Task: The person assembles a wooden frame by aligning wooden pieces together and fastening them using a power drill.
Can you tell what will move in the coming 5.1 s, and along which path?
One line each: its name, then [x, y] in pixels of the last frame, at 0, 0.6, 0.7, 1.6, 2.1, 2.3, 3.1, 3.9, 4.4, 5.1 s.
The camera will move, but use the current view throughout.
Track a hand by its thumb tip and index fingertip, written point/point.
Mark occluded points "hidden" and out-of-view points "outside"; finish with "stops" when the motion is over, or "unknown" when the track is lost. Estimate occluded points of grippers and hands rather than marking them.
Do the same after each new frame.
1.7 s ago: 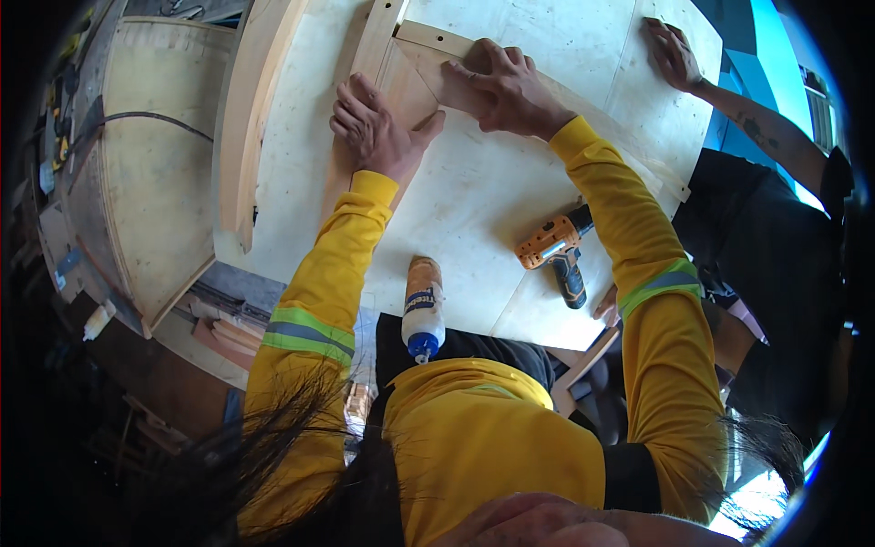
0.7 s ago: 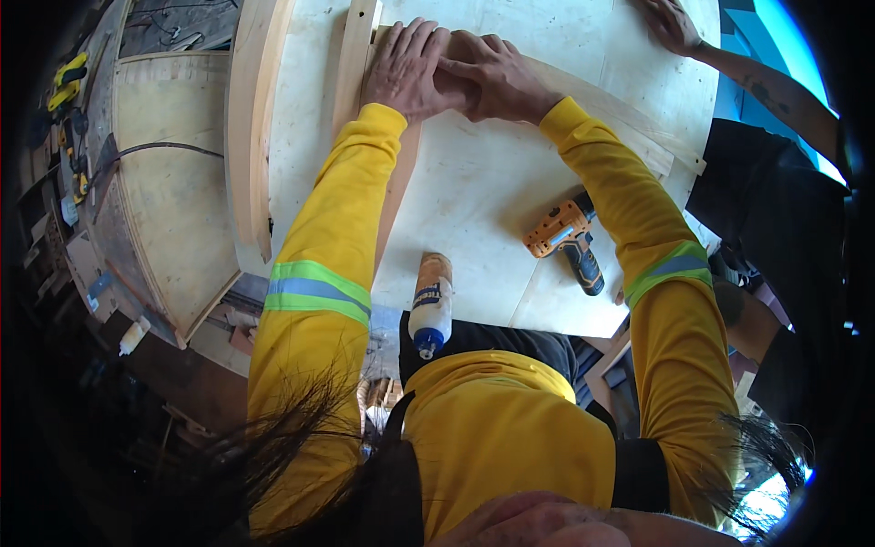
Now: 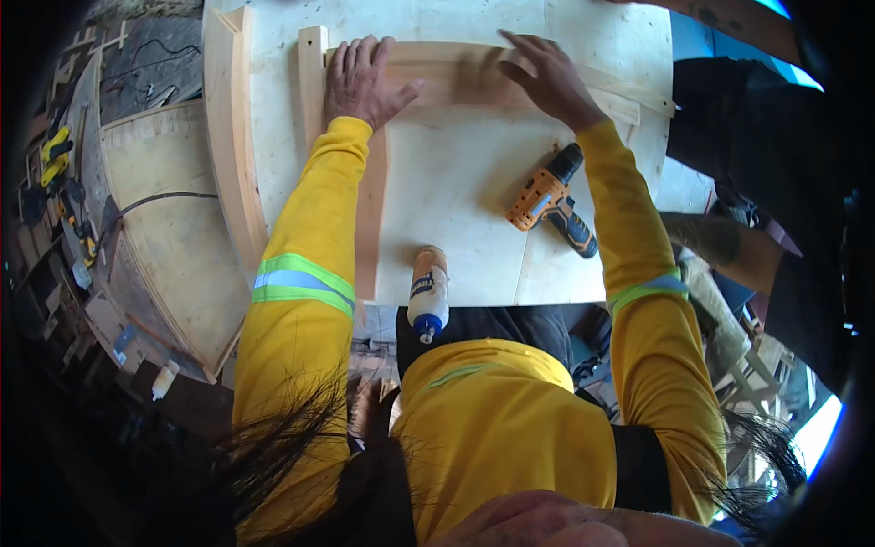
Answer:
orange and black cordless drill: [544, 198] [544, 190] [547, 190] [544, 160] [586, 265] [564, 328] [585, 387] [619, 469] [589, 374] [492, 167]
small black screw: hidden hidden hidden hidden hidden hidden [278, 235] [480, 345] [414, 164] [401, 67]
left hand: [419, 84]/[388, 40] [416, 77]/[385, 35] [423, 77]/[392, 34] [335, 341]/[304, 339] [302, 327]/[291, 320] [294, 267]/[290, 260] [296, 256]/[290, 247] [477, 382]/[508, 372] [379, 163]/[413, 164] [373, 86]/[396, 84]
right hand: [508, 64]/[503, 34] [552, 213]/[577, 175] [555, 207]/[582, 173] [542, 178]/[579, 138] [578, 277]/[613, 262] [554, 334]/[572, 323] [561, 392]/[569, 374] [571, 439]/[589, 424] [541, 352]/[552, 314] [480, 209]/[479, 168]

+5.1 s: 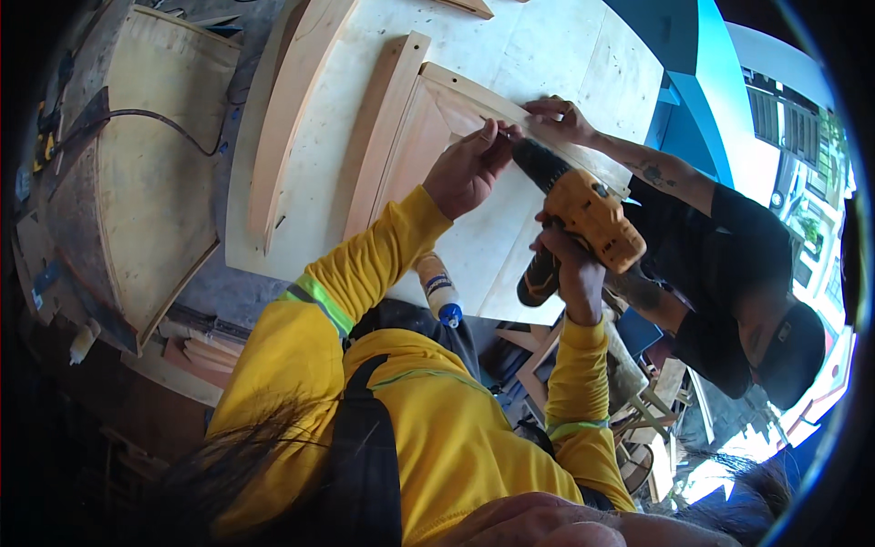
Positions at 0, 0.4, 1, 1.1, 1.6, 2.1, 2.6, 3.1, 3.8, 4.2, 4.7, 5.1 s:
orange and black cordless drill: [588, 213] [534, 109] [508, 74] [502, 67] [504, 58] [504, 54] [491, 59] [499, 55] [523, 250] [498, 259] stops
wide mitered wooden board: [465, 112] [465, 112] [465, 112] [465, 112] [465, 112] [465, 112] [465, 112] [465, 112] [465, 112] [465, 112] [532, 139] [555, 143]
narrow wooden strip with holes: [375, 153] [375, 153] [375, 153] [375, 153] [375, 153] [375, 153] [367, 160] [362, 155] [350, 157] [352, 149] [357, 151] [356, 139]
wide mitered wooden board: [413, 157] [413, 157] [413, 157] [413, 157] [413, 157] [413, 157] [404, 167] [402, 159] [396, 146] [394, 150] stops
small black screw: [483, 108] [465, 83] [454, 80] stops
left hand: [482, 119]/[496, 126] [468, 84]/[481, 80] [484, 109]/[471, 90] [483, 123]/[472, 91] [496, 173]/[523, 141] [491, 163]/[508, 116] [392, 248]/[377, 212] [396, 229]/[376, 199] [417, 174]/[382, 132] [413, 183]/[385, 139] stops
right hand: [546, 232]/[547, 207] [514, 138]/[512, 126] [497, 105]/[499, 95] [494, 98]/[495, 89] [489, 93]/[494, 90] [491, 87]/[494, 86] [486, 89]/[489, 83] [495, 84]/[493, 69] [525, 244]/[532, 219] [507, 236]/[507, 191] [506, 148]/[509, 92] [500, 151]/[504, 94]

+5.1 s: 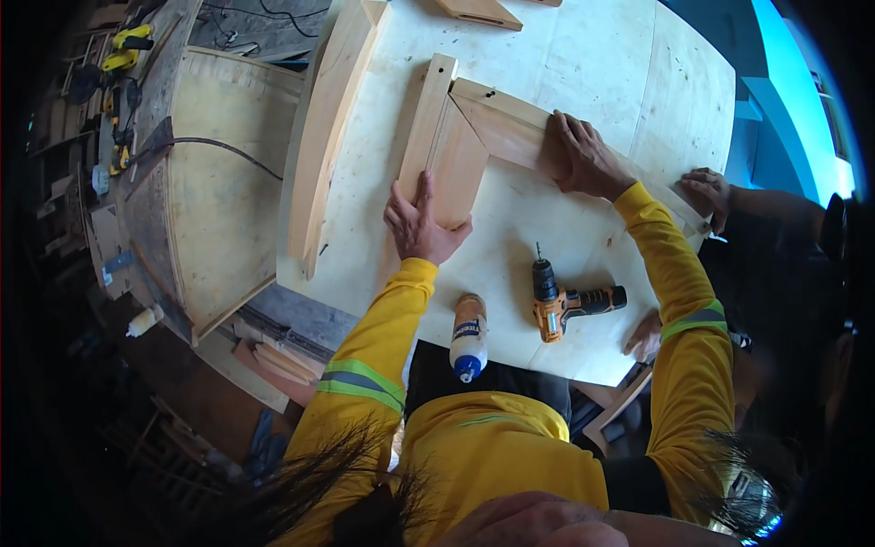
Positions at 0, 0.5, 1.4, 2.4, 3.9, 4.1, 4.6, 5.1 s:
narrow wooden strip with holes: [410, 171] hidden hidden [416, 162] [403, 227] [404, 226] [404, 205] [404, 203]
wide mitered wooden board: [450, 189] hidden hidden [456, 183] [443, 214] [445, 212] [449, 196] [448, 197]
right hand: [558, 181]/[554, 114] [534, 167]/[520, 125] [517, 167]/[531, 121] [520, 164]/[525, 117] [494, 140]/[513, 103] [493, 138]/[510, 101] [493, 138]/[501, 105] [512, 154]/[501, 106]

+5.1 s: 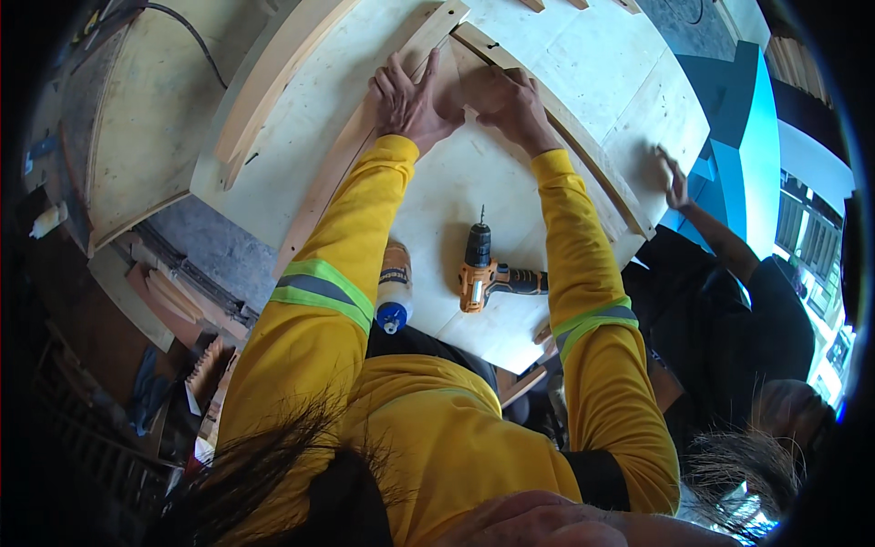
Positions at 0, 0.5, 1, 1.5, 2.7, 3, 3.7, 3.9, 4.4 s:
narrow wooden strip with holes: [571, 126] [571, 126] [571, 126] [565, 124] [559, 129] [562, 132] [565, 133] [561, 127] [553, 123]
narrow wooden strip with holes: [355, 130] [370, 116] [389, 89] [397, 83] stops
left hand: [456, 113]/[433, 48] [455, 113]/[459, 60] [455, 116]/[465, 71] stops
right hand: [481, 117]/[489, 69] [479, 118]/[487, 71] [475, 118]/[485, 76] [514, 83]/[513, 72] [553, 198]/[585, 133] [558, 189]/[588, 141] [639, 226]/[645, 239] [633, 222]/[639, 239] [634, 219]/[644, 238]

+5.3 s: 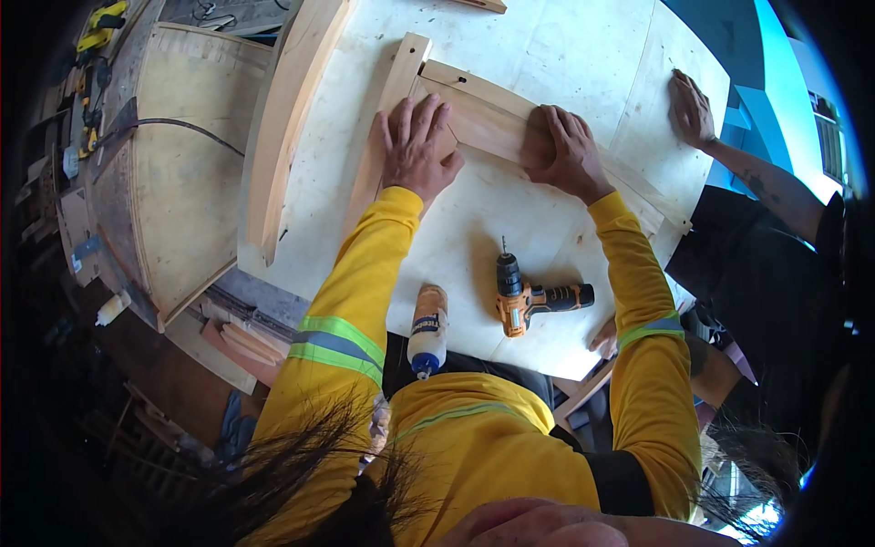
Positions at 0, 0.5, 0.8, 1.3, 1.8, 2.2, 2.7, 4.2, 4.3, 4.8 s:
orange and black cordless drill: [515, 302] [515, 302] [515, 302] [515, 302] [515, 302] [515, 302] [515, 302] [573, 100] [563, 96] [558, 88]
narrow wooden strip with holes: [571, 127] [569, 126] [569, 128] [571, 132] [575, 133] [575, 139] [573, 130] [547, 126] stops
wide mitered wooden board: [413, 170] [414, 166] [412, 166] [415, 163] [404, 149] stops
left hand: [453, 150]/[446, 103] [458, 148]/[459, 100] [455, 147]/[449, 104] [456, 148]/[448, 104] [462, 155]/[479, 107] [506, 154]/[523, 85] [510, 163]/[510, 86] [518, 168]/[518, 99] stops
right hand: [531, 167]/[545, 102] [529, 163]/[544, 99] [511, 158]/[525, 89] [509, 159]/[519, 89] [509, 157]/[517, 90] [503, 154]/[511, 91] [529, 171]/[543, 100] [552, 137]/[548, 114] [545, 130]/[539, 110] [541, 124]/[535, 104]

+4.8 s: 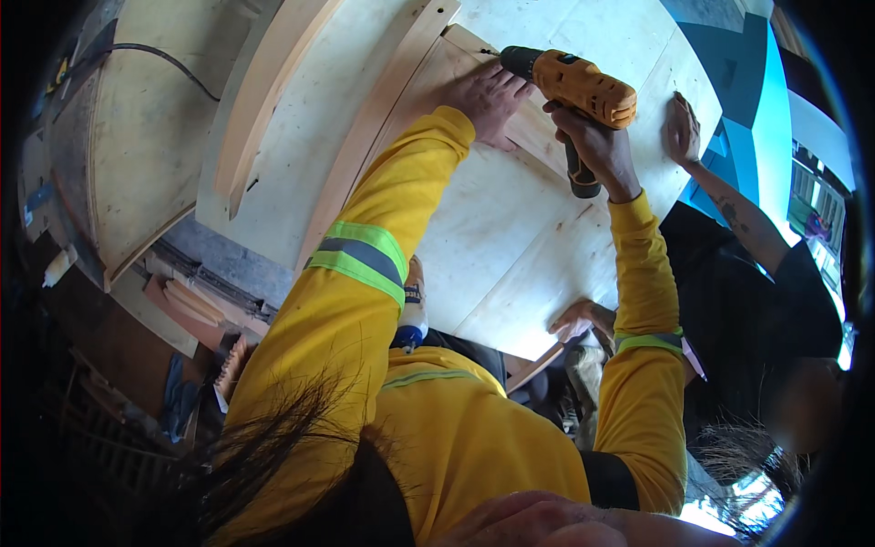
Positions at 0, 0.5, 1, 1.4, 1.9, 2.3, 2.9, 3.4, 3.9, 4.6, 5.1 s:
orange and black cordless drill: [577, 85] [548, 31] [550, 22] [547, 23] [539, 18] [543, 16] [537, 17] [553, 23] [613, 113] [614, 117] [531, 93]
left hand: [511, 146]/[531, 84] [515, 142]/[536, 78] [520, 138]/[538, 77] [518, 139]/[537, 77] [518, 141]/[538, 77] [520, 140]/[542, 78] [518, 140]/[542, 78] [517, 138]/[541, 76] [518, 140]/[540, 77] [526, 128]/[536, 77] [511, 145]/[516, 78]
right hand: [556, 114]/[551, 94] [543, 70]/[546, 51] [548, 70]/[552, 63] [545, 70]/[547, 64] [540, 66]/[542, 60] [551, 64]/[550, 60] [544, 60]/[546, 60] [543, 64]/[541, 52] [532, 59]/[529, 47] [523, 60]/[515, 38] [531, 120]/[532, 89]

